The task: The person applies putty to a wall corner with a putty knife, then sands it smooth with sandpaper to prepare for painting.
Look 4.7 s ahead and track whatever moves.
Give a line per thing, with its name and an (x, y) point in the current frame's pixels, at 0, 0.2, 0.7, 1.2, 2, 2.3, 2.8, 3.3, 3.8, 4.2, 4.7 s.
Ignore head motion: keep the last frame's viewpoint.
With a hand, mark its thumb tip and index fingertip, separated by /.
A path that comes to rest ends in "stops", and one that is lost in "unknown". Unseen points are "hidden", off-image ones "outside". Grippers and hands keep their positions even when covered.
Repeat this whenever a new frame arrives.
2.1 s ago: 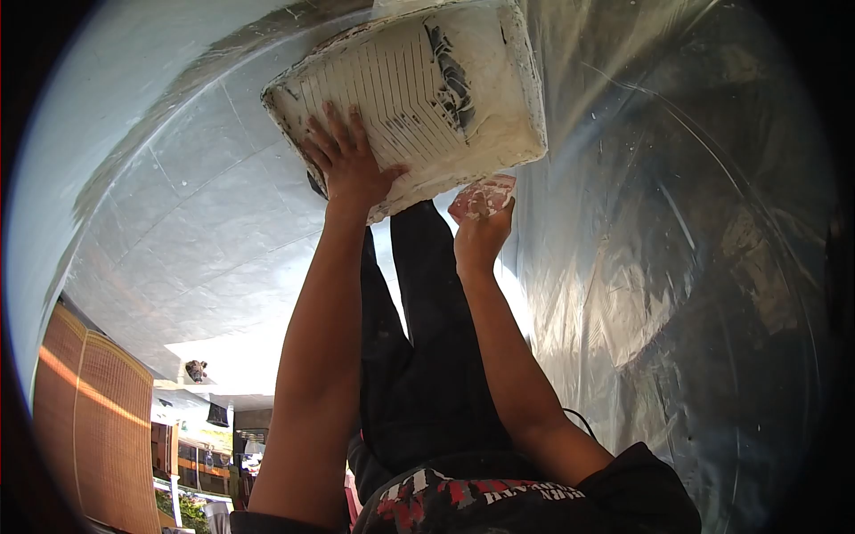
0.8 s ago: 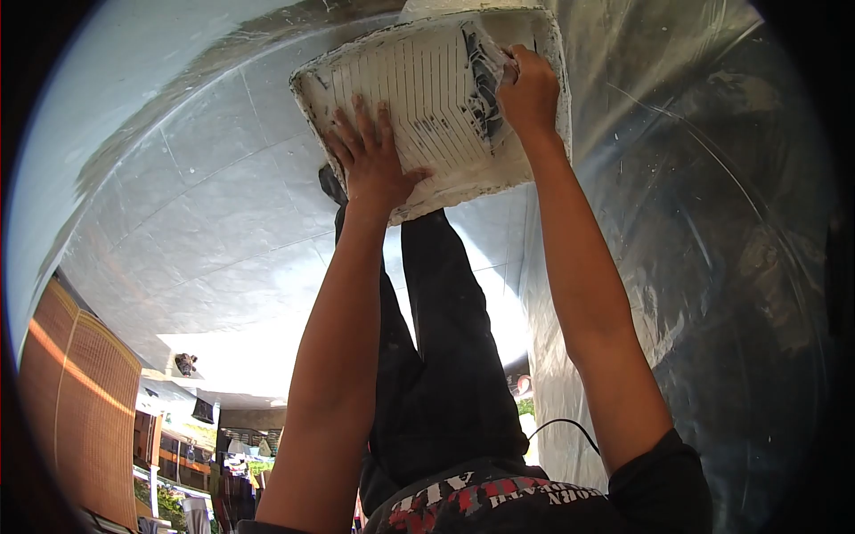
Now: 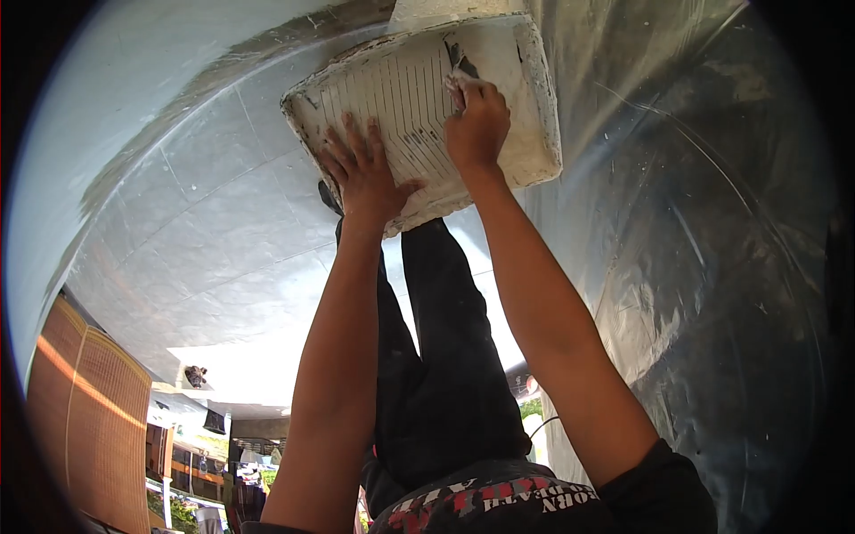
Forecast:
red putty scraper: (458, 85) (482, 94) (506, 106) (493, 153) hidden hidden hidden hidden hidden hidden hidden
right hand: (464, 101)/(460, 86) (483, 103)/(478, 87) (495, 116)/(491, 100) (487, 149)/(486, 139) unknown

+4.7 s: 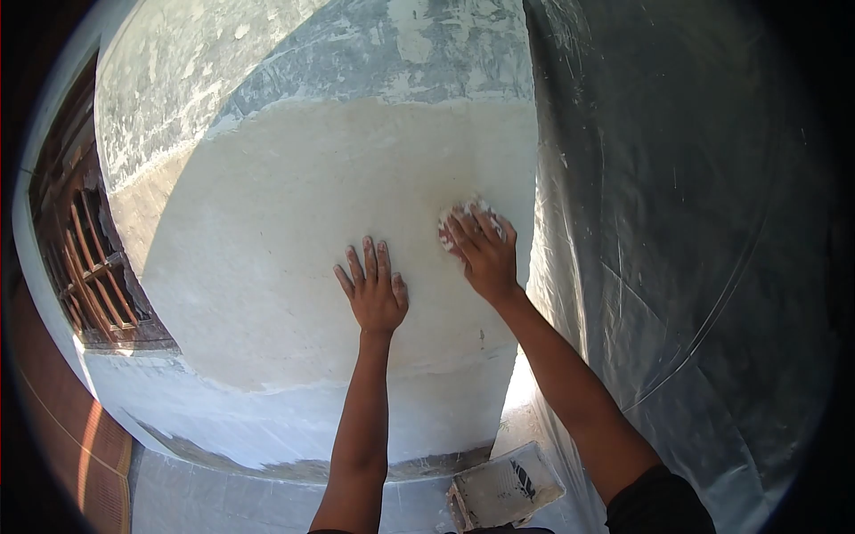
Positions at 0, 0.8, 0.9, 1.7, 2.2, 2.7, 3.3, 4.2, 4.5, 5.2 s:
red putty scraper: (465, 228) (478, 284) (471, 269) (439, 206) (446, 303) (453, 264) (463, 214) (485, 339) (528, 464) (533, 469)
left hand: (394, 275)/(379, 243) (395, 277)/(379, 245) (396, 276)/(381, 245) (398, 290)/(385, 261) (399, 298)/(385, 269) (399, 299)/(384, 270) (398, 302)/(383, 273) (413, 350)/(393, 325) (433, 491)/(417, 475) (482, 508)/(462, 498)
right hand: (460, 245)/(451, 219) (474, 294)/(466, 271) (467, 286)/(461, 260) (439, 232)/(429, 199) (449, 316)/(436, 292) (448, 278)/(438, 253) (462, 233)/(448, 206) (483, 359)/(476, 339) (532, 465)/(526, 461) (533, 474)/(531, 469)

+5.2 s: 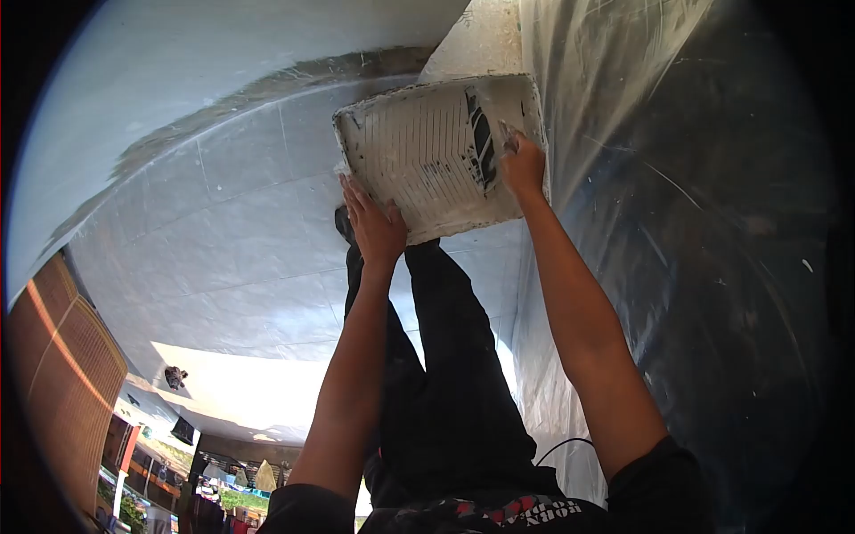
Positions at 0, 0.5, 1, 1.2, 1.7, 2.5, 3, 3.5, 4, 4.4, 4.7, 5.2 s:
red putty scraper: (509, 138) (493, 125) (468, 157) (464, 122) (492, 116) (478, 141) (451, 175) (468, 167) (475, 162) (480, 166) (465, 177) (489, 174)
left hand: (388, 201)/(349, 176) (389, 199)/(350, 177) (390, 199)/(350, 177) (390, 199)/(349, 177) (389, 199)/(350, 177) (389, 199)/(350, 177) (389, 198)/(350, 177) (388, 199)/(349, 178) (387, 198)/(349, 176) (387, 199)/(349, 179) (389, 199)/(350, 177) (355, 190)/(306, 152)
right hand: (505, 150)/(505, 133) (490, 135)/(487, 120) (466, 157)/(464, 146) (466, 127)/(467, 119) (493, 131)/(493, 119) (485, 144)/(481, 133) (458, 171)/(452, 157) (474, 167)/(476, 164) (477, 174)/(480, 167) (480, 176)/(481, 170) (473, 186)/(469, 171) (495, 185)/(488, 144)

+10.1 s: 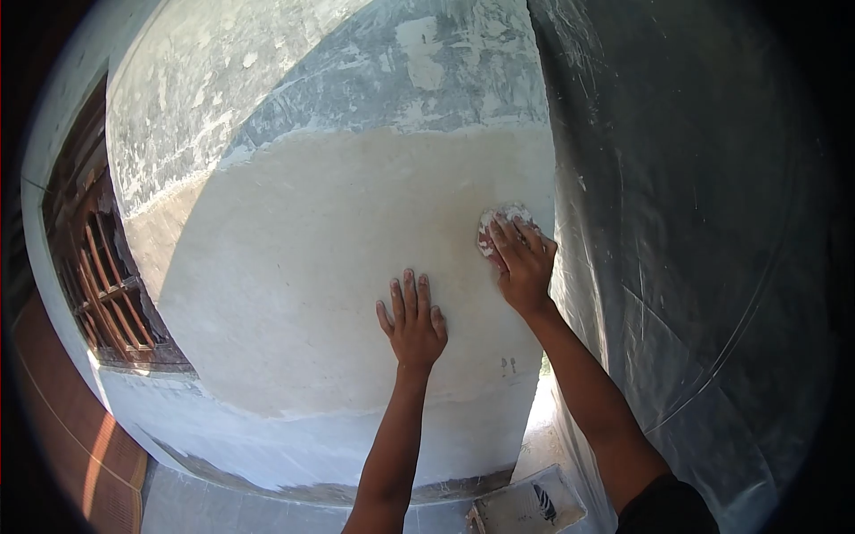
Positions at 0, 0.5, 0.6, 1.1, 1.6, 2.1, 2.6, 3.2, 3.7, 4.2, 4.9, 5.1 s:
red putty scraper: (504, 234) (501, 207) (504, 236) (521, 407) (560, 519) (551, 490) (552, 493) (545, 488) (550, 487) (548, 492) (538, 508) (544, 520)
left hand: (433, 307)/(420, 278) (443, 325)/(421, 297) (444, 333)/(422, 306) (465, 465)/(455, 447) outside outside/(507, 526) outside/(507, 524) (511, 533)/(504, 520) stops
right hand: (503, 249)/(494, 222) (499, 226)/(489, 199) (500, 252)/(494, 227) (521, 420)/(513, 408) (562, 522)/(557, 519) (552, 493)/(549, 489) (554, 498)/(551, 496) (547, 496)/(546, 494) (549, 495)/(547, 489) (549, 496)/(548, 493) (541, 509)/(540, 503) (547, 519)/(543, 516)

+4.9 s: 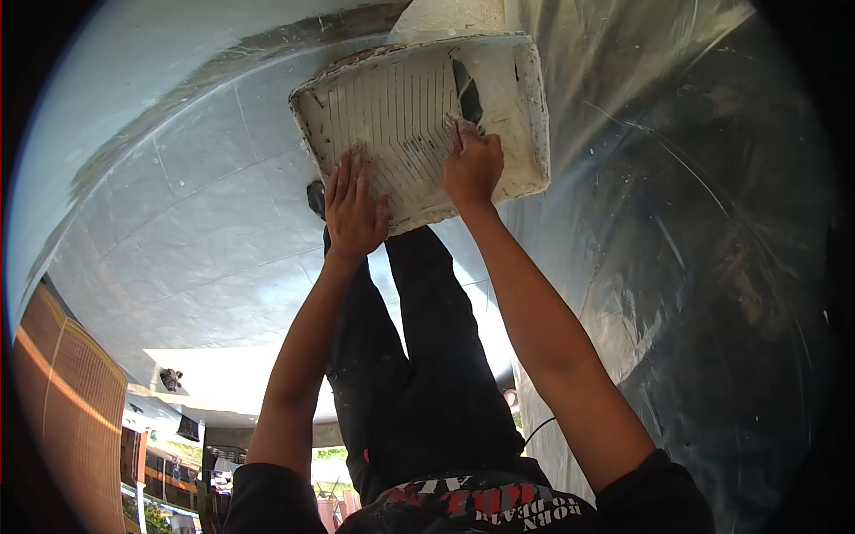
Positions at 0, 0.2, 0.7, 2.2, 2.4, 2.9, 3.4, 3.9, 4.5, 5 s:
red putty scraper: (456, 133) (462, 164) (641, 198) hidden hidden hidden hidden hidden hidden hidden
left hand: (380, 193)/(369, 158) (377, 201)/(368, 161) (221, 261)/(90, 145) unknown
right hand: (461, 140)/(463, 122) (470, 167)/(460, 152) (667, 221)/(654, 111) unknown

